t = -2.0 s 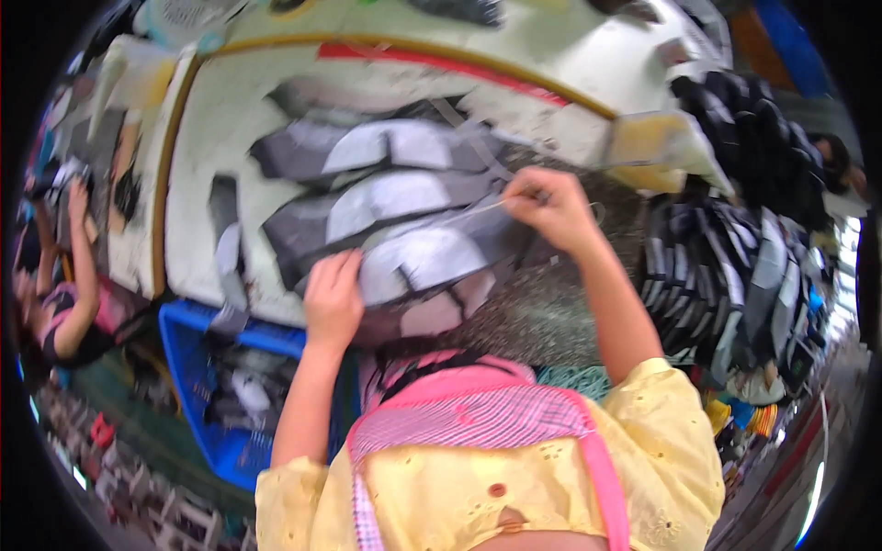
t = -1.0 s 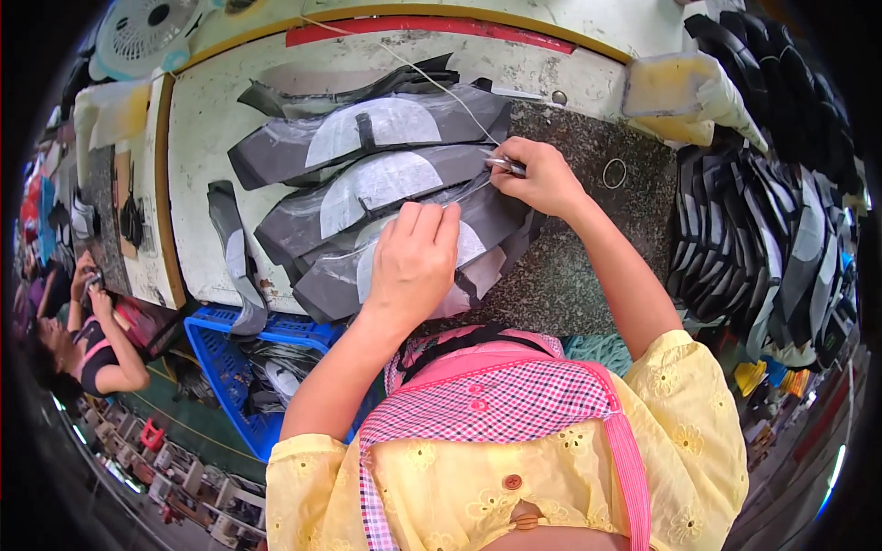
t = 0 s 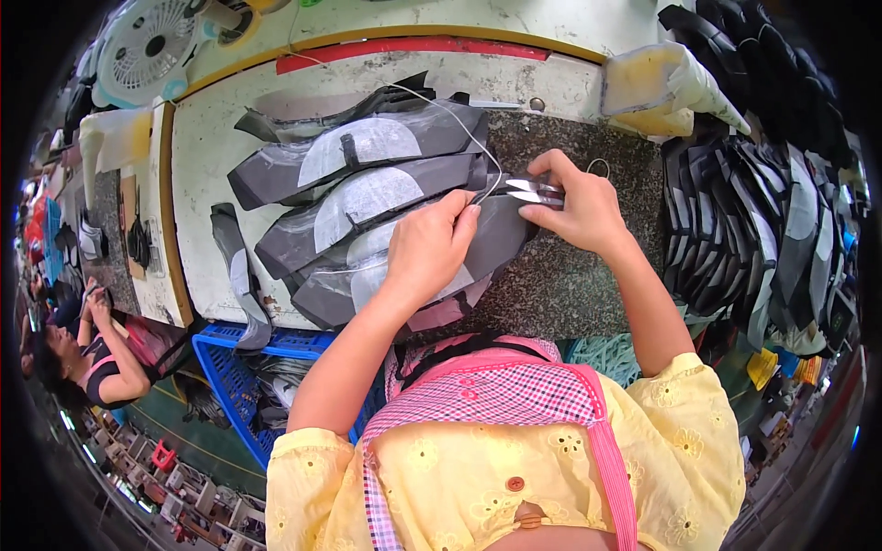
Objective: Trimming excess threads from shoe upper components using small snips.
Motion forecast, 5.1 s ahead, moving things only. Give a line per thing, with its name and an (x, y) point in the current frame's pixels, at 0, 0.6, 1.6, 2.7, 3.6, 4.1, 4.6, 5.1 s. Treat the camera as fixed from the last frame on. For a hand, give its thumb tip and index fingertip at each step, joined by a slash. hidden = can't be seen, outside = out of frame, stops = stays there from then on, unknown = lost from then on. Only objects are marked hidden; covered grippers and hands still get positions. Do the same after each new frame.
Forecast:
small thread snips: (535, 193) (525, 194) (506, 321) hidden hidden hidden (482, 309) (472, 174)
long white thread: (471, 135) (468, 134) (382, 191) hidden hidden (529, 142) (390, 154) (416, 182)
gray shoe upper piece: (379, 269) (377, 273) hidden (448, 296) stops
gray shoe upper piece: (365, 200) (365, 200) (365, 200) hidden hidden (481, 265) (405, 254) (405, 254)
left hand: (477, 210)/(468, 209) (480, 220)/(470, 216) (429, 238)/(459, 233) (401, 149)/(401, 143) (407, 85)/(359, 87) (301, 289)/(294, 277) (447, 328)/(428, 275) (331, 282)/(334, 292)
right hand: (531, 213)/(544, 177) (526, 203)/(527, 188) (506, 311)/(492, 298) (422, 195)/(410, 182) (446, 161)/(434, 148) (564, 135)/(562, 140) (472, 289)/(457, 291) (451, 183)/(454, 177)

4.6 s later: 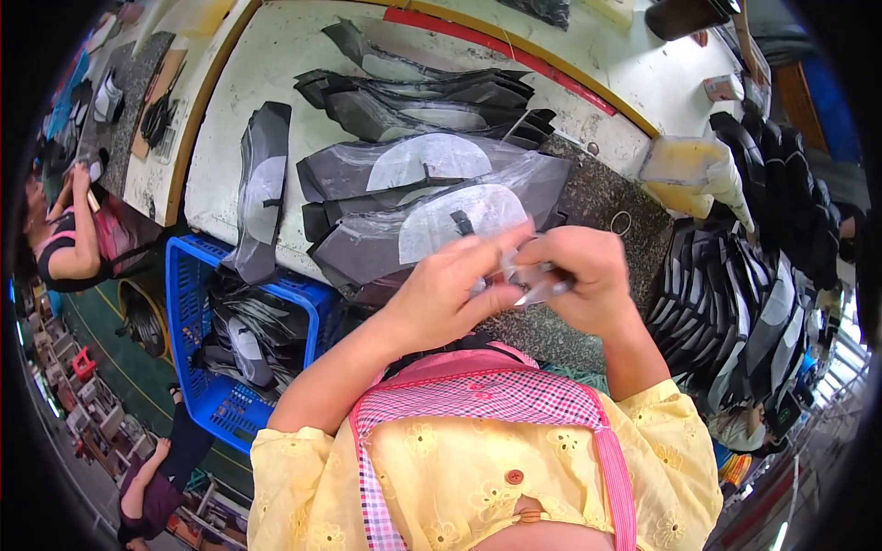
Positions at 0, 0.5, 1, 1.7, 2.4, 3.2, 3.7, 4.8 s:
small thread snips: (542, 285) (550, 176) (558, 178) (580, 150) (560, 167) (570, 202) (543, 193) (546, 184)
long white thread: (521, 124) (501, 162) (513, 151) (517, 133) (526, 134) (526, 111) (524, 114) (566, 163)
gray shoe upper piece: (462, 220) (462, 220) (463, 225) (478, 215) (505, 217) (471, 221) (463, 227) (468, 222)
left hand: (511, 291)/(508, 238) (371, 222)/(367, 235) (399, 215)/(386, 225) (434, 224)/(436, 205) (491, 214)/(496, 193) (547, 171)/(533, 161) (537, 173)/(528, 167) (548, 163)/(539, 158)
right hand: (535, 266)/(528, 261) (528, 176)/(533, 172) (556, 185)/(554, 164) (581, 158)/(583, 145) (556, 176)/(564, 167) (564, 210)/(578, 197) (546, 201)/(551, 194) (545, 190)/(544, 186)

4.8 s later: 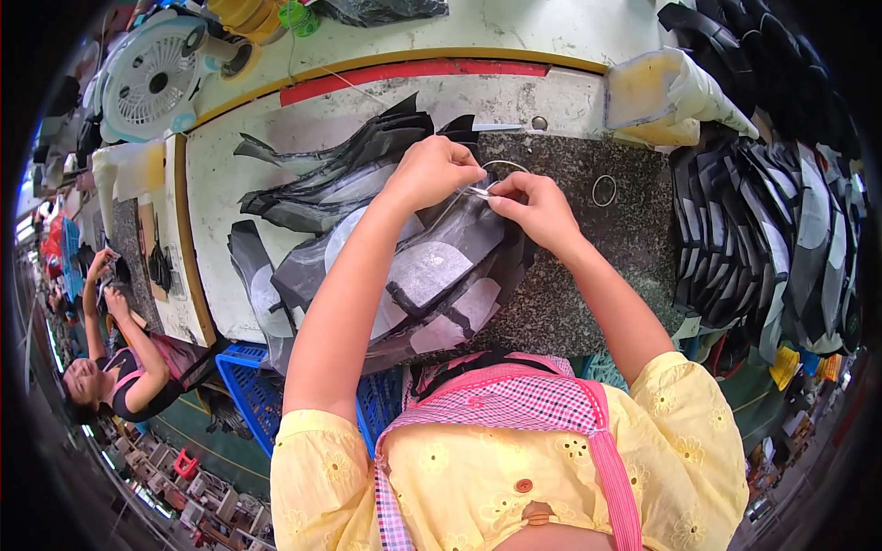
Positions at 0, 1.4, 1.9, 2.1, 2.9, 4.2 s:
small thread snips: (493, 196) (576, 162) (508, 187) (485, 196) (481, 170) (638, 112)
long white thread: (503, 164) (437, 153) (438, 146) (440, 151) (439, 151) hidden
gray shoe upper piece: (425, 275) (435, 281) (433, 265) (441, 257) (456, 261) (441, 257)
left hand: (479, 177)/(473, 174) (490, 205)/(479, 212) (429, 259)/(417, 239) (435, 270)/(427, 253) (452, 266)/(437, 229) (380, 296)/(392, 266)
right hand: (492, 204)/(495, 196) (552, 174)/(553, 182) (547, 141)/(539, 147) (470, 214)/(474, 200) (470, 193)/(471, 191) (616, 126)/(611, 119)

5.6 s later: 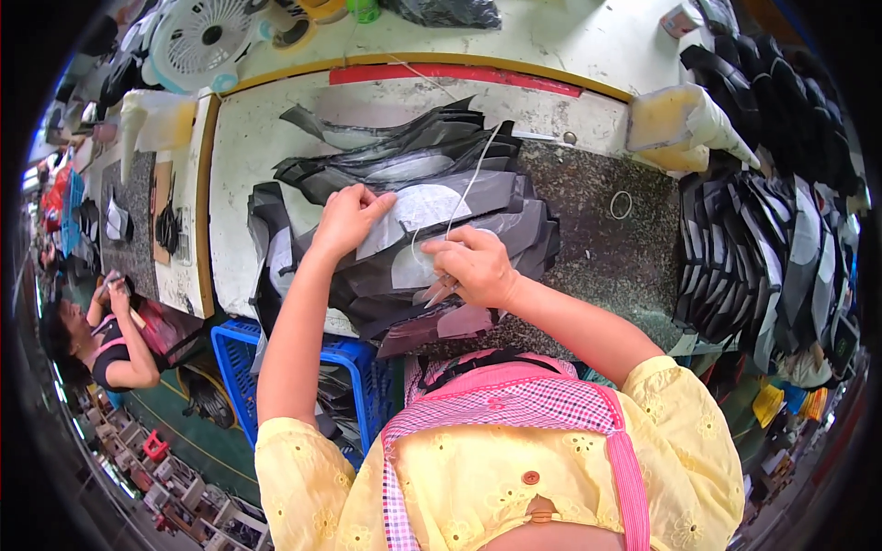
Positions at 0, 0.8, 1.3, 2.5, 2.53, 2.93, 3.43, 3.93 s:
small thread snips: (440, 288) (418, 286) hidden (470, 273) (460, 275) (456, 278) (480, 249) (518, 232)
long white thread: (471, 179) (489, 160) (396, 145) (490, 191) (485, 193) (474, 194) (493, 170) (511, 168)
gray shoe upper piece: (416, 211) (423, 217) (94, 221) (282, 268) stops
gray shoe upper piece: (411, 267) (411, 267) (411, 267) (411, 267) (411, 267) (420, 300) (448, 289) (426, 294)
left hand: (391, 199)/(371, 205) (452, 157)/(436, 158) unknown
right hand: (440, 276)/(442, 262) (429, 273)/(425, 263) (435, 236)/(437, 236) (469, 277)/(472, 268) (466, 279)/(468, 270) (458, 282)/(459, 272) (482, 260)/(490, 252) (508, 240)/(522, 234)

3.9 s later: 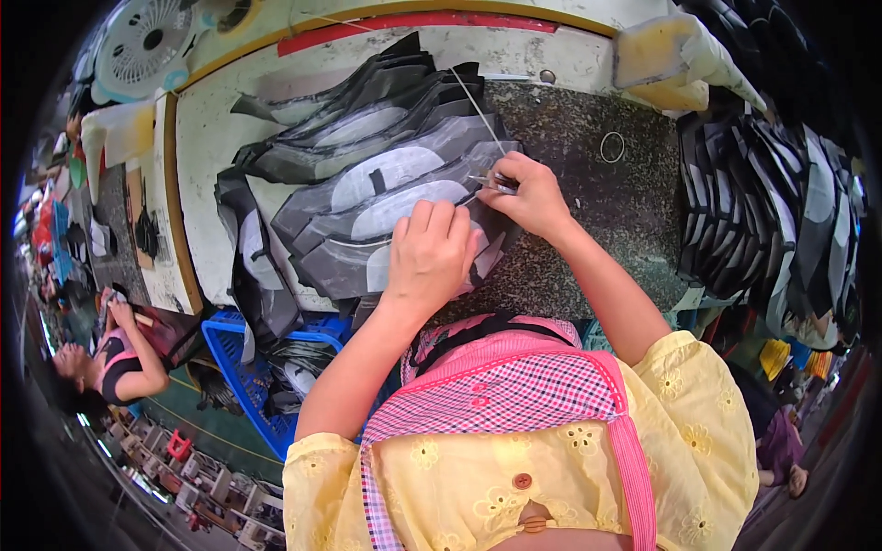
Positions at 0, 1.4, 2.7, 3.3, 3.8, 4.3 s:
small thread snips: (496, 183) (490, 173) (492, 87) (655, 242) (488, 173) (500, 162)
long white thread: (480, 113) (474, 106) (465, 80) (418, 97) (406, 116) (420, 105)
gray shoe upper piece: (393, 264) (496, 302) (461, 275) stops
left hand: (474, 236)/(466, 215) (448, 302)/(448, 281) (466, 106)/(463, 107) (545, 206)/(550, 200) (356, 230)/(364, 238) (348, 214)/(333, 230)
right hand: (486, 193)/(501, 186) (496, 182)/(498, 167) (489, 99)/(501, 100) (606, 249)/(597, 212) (464, 190)/(467, 183) (473, 174)/(480, 172)

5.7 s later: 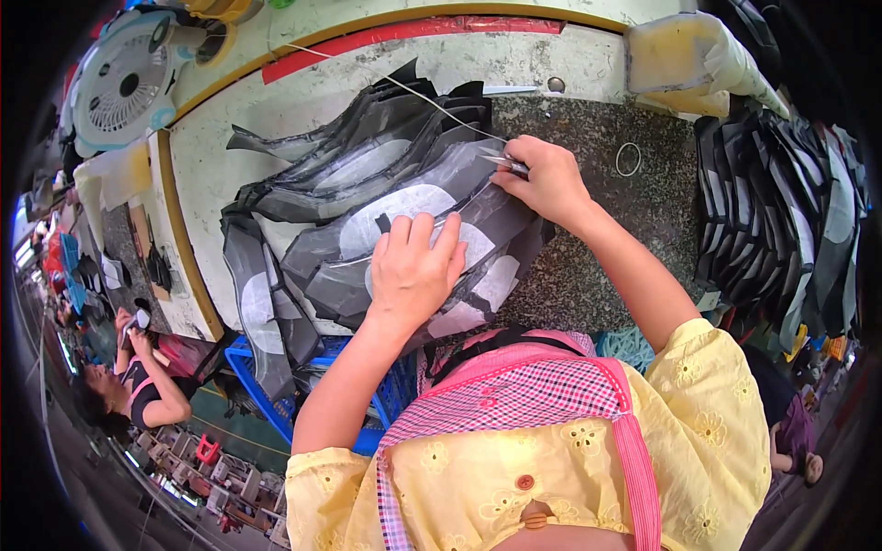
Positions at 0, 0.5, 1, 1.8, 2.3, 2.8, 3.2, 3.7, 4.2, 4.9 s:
small thread snips: (506, 164) (558, 152) (529, 184) (490, 219) (458, 226) (559, 175) (426, 289) hidden hidden hidden
long white thread: (448, 114) (454, 129) (459, 132) (446, 145) (418, 154) (449, 137) (461, 125) stops
gray shoe upper piece: (469, 248) (463, 255) (460, 253) (403, 291) (329, 334) (230, 467) (394, 307) (363, 330) (428, 250) (461, 286)
gray shoe upper piece: hidden hidden hidden (381, 306) (288, 397) (221, 457) (337, 427) (270, 460) (217, 510) (249, 354)
left hand: (456, 249)/(455, 221) (477, 204)/(464, 185) (484, 195)/(469, 190) (340, 301)/(337, 288) (255, 371)/(247, 358) (165, 487)/(145, 473) (299, 354)/(299, 344) (248, 381)/(244, 369) (165, 494)/(158, 486) (378, 352)/(355, 300)
right hand: (499, 177)/(512, 166) (530, 153)/(539, 136) (527, 195)/(537, 179) (483, 242)/(479, 209) (437, 250)/(457, 224) (523, 210)/(528, 183) (408, 334)/(371, 275) (339, 368)/(321, 320) (400, 261)/(400, 239) (498, 259)/(477, 258)

